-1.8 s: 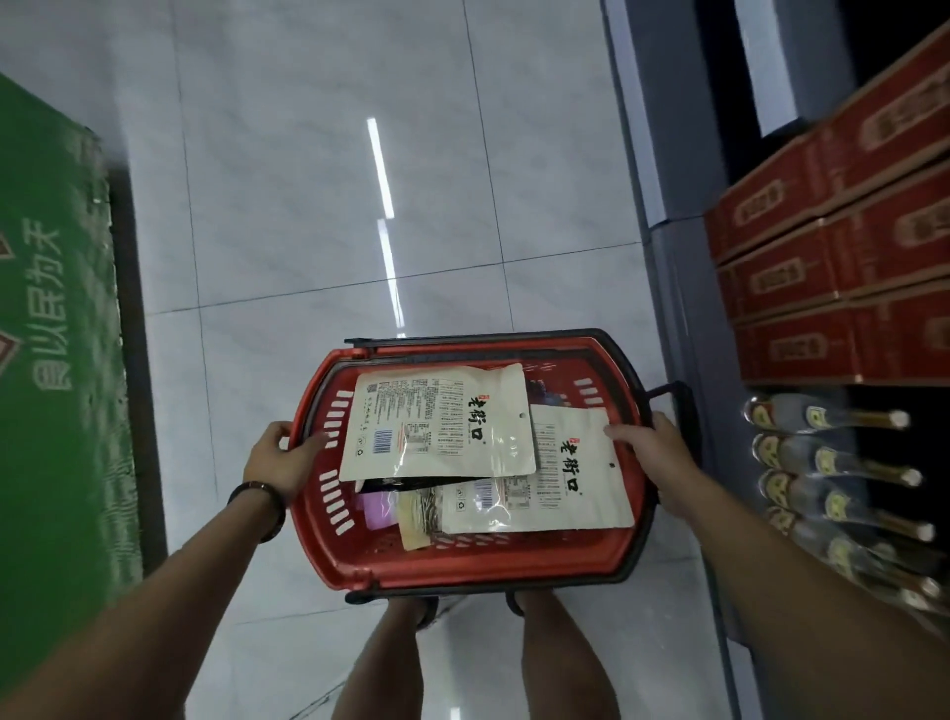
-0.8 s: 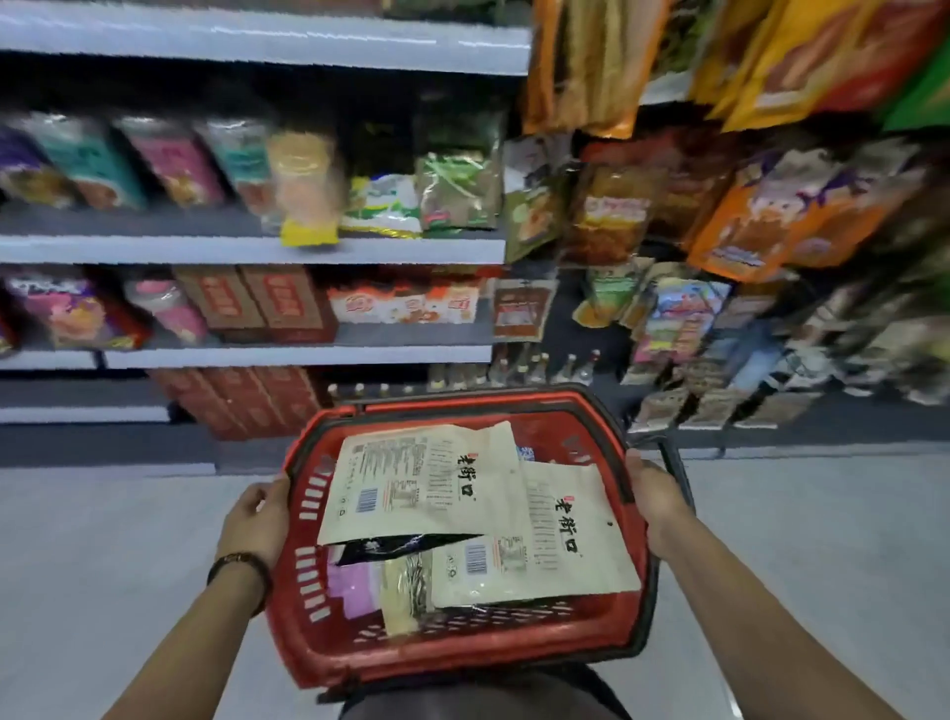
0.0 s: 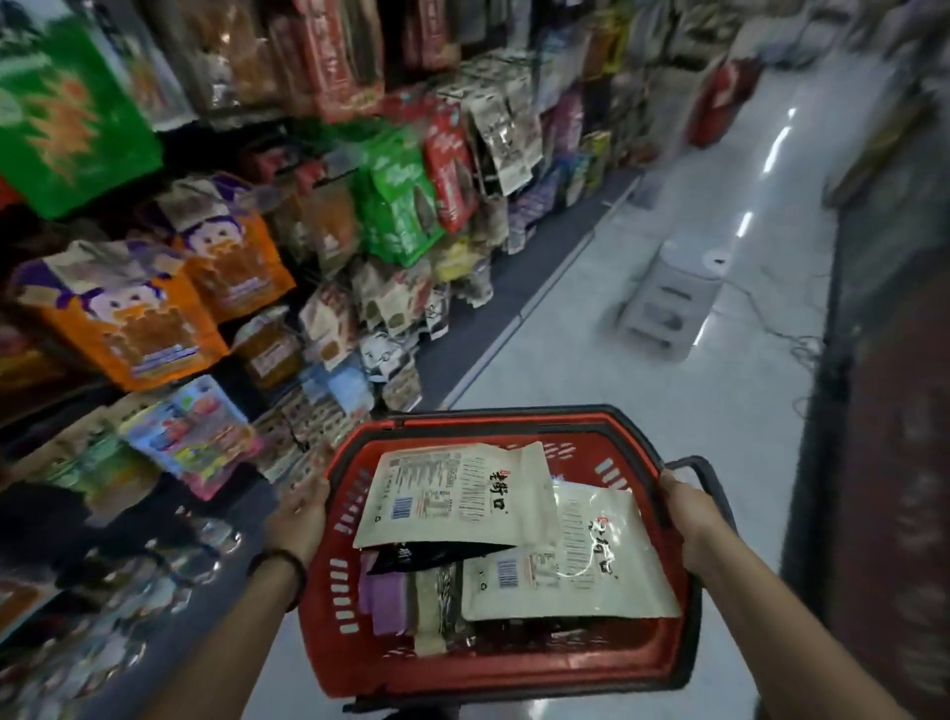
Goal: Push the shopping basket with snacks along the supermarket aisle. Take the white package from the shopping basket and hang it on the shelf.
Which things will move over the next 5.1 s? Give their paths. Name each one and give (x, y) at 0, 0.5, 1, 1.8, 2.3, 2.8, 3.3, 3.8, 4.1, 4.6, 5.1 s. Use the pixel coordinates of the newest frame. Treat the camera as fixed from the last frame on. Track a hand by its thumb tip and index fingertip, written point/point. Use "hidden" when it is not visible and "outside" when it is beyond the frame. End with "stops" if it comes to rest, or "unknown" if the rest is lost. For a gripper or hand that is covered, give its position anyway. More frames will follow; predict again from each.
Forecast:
red shopping basket: (497, 557) (611, 376) (672, 266) (650, 172) (631, 159) (617, 153) (616, 164) (608, 210) (603, 234) (603, 241) (610, 229)
white seed package: (457, 497) (457, 497) (457, 497) (457, 497) (457, 497) (457, 497) (457, 497) (457, 497) (457, 497) (457, 497) (598, 228)
left hand: (323, 474)/(333, 491) (497, 294)/(498, 320) (568, 213)/(569, 237) (571, 157)/(576, 169) (563, 159)/(564, 171) (558, 159)/(565, 173) (586, 170)/(592, 183) (585, 225)/(579, 233) (577, 244)/(569, 253) (585, 242)/(573, 258) (611, 235)/(595, 236)
right hand: (662, 473)/(639, 491) (755, 363)/(731, 376) (768, 241)/(752, 255) (703, 143)/(696, 156) (658, 125)/(658, 139) (630, 122)/(630, 133) (613, 147)/(612, 153) (617, 192)/(618, 192) (611, 211)/(611, 221) (610, 221)/(613, 222) (611, 225)/(616, 226)

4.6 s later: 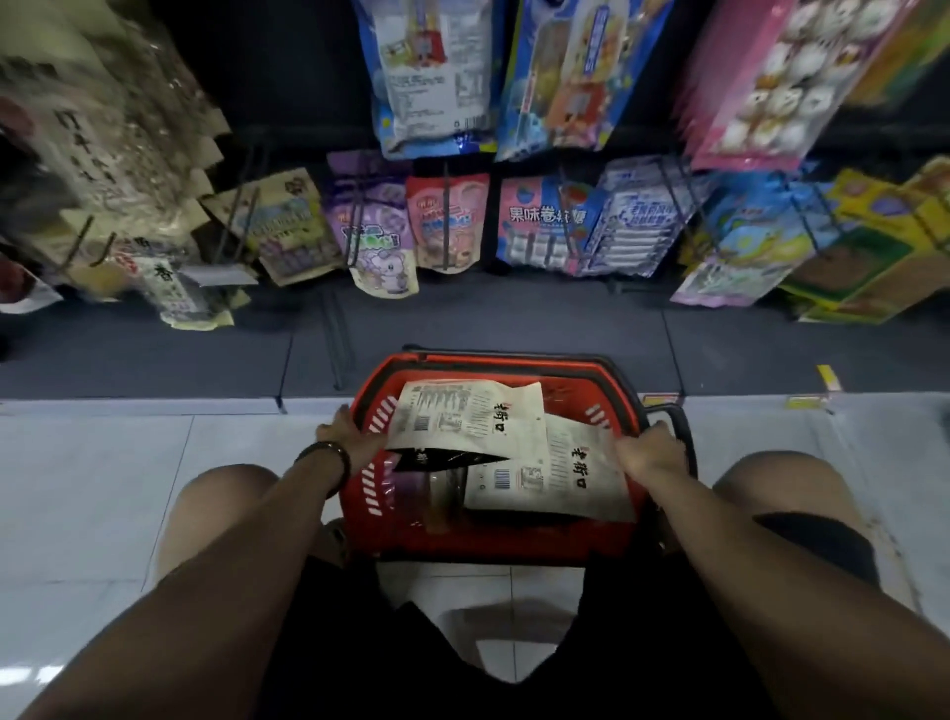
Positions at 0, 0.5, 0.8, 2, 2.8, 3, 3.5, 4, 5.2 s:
white seed package: (466, 419) (471, 422) (465, 417) (465, 321) outside outside outside outside outside
left hand: (397, 420)/(364, 418) (464, 477)/(452, 431) (464, 475)/(455, 432) (389, 203)/(361, 295) unknown
right hand: (606, 433)/(639, 441) (542, 452)/(544, 467) (520, 433)/(523, 443) (554, 157)/(534, 165) unknown

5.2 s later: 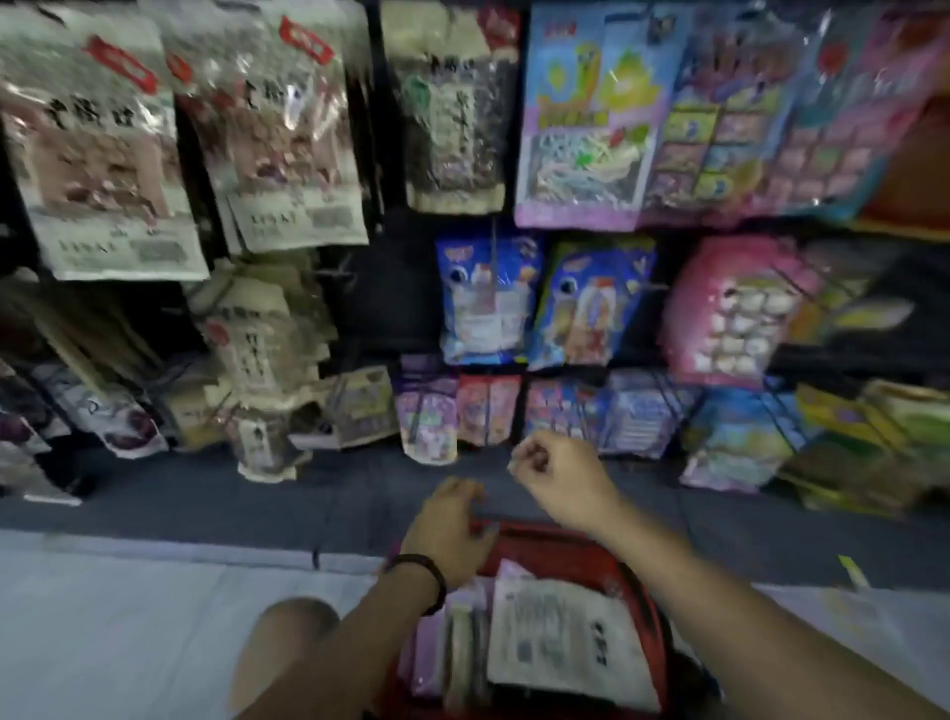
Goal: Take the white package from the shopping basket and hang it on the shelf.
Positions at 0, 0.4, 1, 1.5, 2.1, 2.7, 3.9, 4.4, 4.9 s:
white seed package: (572, 641) (570, 637) (586, 645) (572, 581) (561, 464) (560, 456) (270, 195) (231, 133) (243, 150)
left hand: (492, 525)/(486, 503) (522, 648)/(509, 643) (568, 664)/(567, 653) (530, 638)/(524, 617) (596, 565)/(546, 475) (529, 490)/(517, 440) (146, 33)/(120, 64) outside/(87, 0) outside/(130, 20)
right hand: (513, 473)/(517, 473) (587, 659)/(596, 678) (581, 675)/(590, 684) (589, 588)/(578, 582) (563, 498)/(563, 487) (594, 376)/(584, 379) (259, 34)/(282, 76) outside/(253, 17) outside/(275, 29)

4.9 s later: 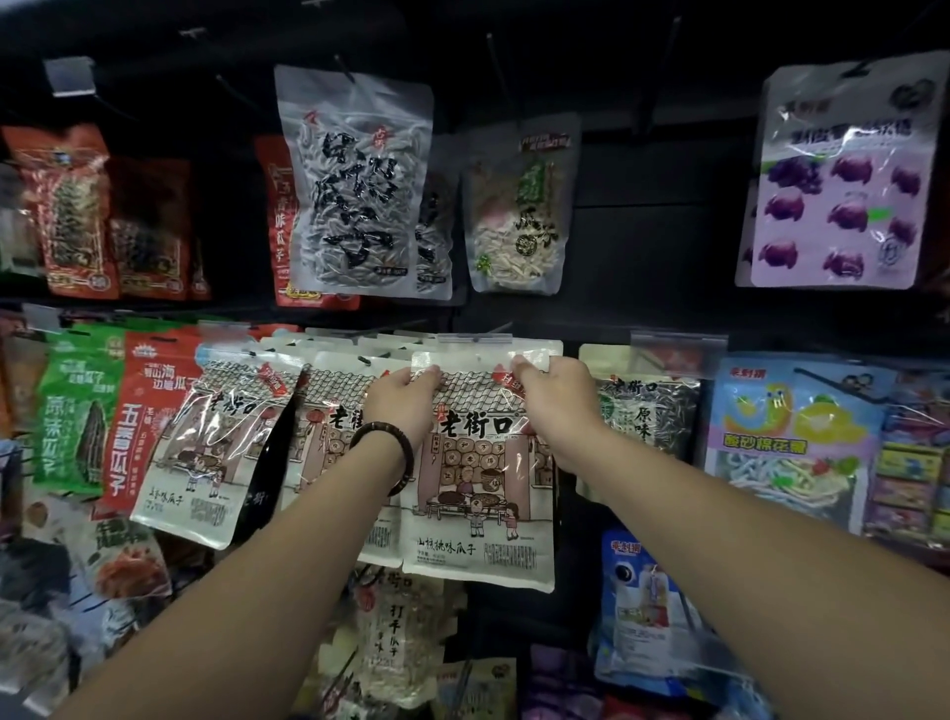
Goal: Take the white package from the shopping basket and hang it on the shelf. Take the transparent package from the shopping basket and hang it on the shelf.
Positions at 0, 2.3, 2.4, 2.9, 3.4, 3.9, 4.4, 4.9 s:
left hand: (431, 364)/(417, 368) outside outside outside outside outside outside outside
right hand: (521, 354)/(528, 386) outside outside outside outside outside outside outside

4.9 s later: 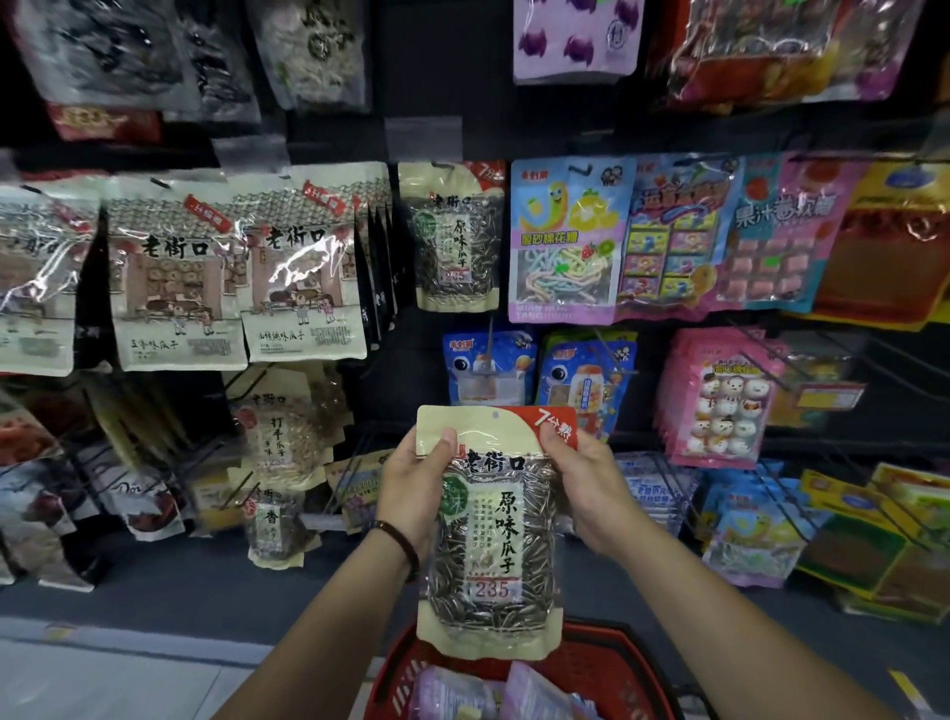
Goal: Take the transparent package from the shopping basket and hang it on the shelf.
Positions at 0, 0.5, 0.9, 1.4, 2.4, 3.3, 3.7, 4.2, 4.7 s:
transparent sunflower seed package: (493, 531) (452, 393) (438, 290) (441, 276) (450, 257) (448, 242) stops
transparent sunflower seed package: outside outside outside outside outside outside outside outside (565, 676)
left hand: (452, 436)/(457, 425) (410, 288)/(411, 297) (381, 166)/(349, 179) (377, 154)/(346, 171) (404, 175)/(388, 186) (496, 668)/(488, 651) outside outside outside/(525, 702)
right hand: (541, 427)/(524, 437) (493, 288)/(487, 309) (471, 170)/(468, 199) (476, 156)/(474, 189) (478, 167)/(496, 201) (565, 646)/(563, 657) outside outside (573, 663)/(559, 672)

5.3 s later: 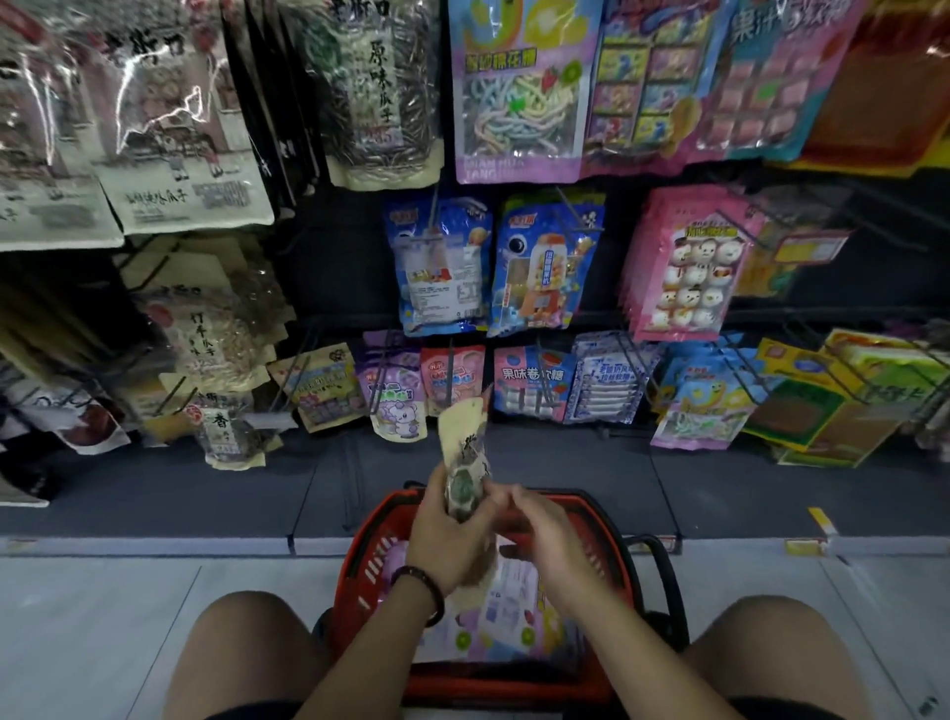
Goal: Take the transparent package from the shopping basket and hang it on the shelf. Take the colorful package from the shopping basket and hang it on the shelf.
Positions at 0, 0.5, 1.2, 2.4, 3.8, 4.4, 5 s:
transparent sunflower seed package: (468, 490) (488, 486) (386, 257) (362, 90) hidden hidden (376, 156)
colorful candy package: (522, 612) (522, 612) hidden hidden (518, 575) (534, 566) (520, 538)
left hand: (500, 493)/(479, 469) (462, 425)/(460, 428) (305, 92)/(334, 152) outside (486, 617)/(468, 603) (512, 584)/(504, 587) (507, 593)/(501, 575)
right hand: (510, 490)/(483, 489) (512, 395)/(509, 400) (410, 87)/(431, 146) outside (544, 610)/(538, 618) (540, 620)/(539, 630) (532, 543)/(525, 541)

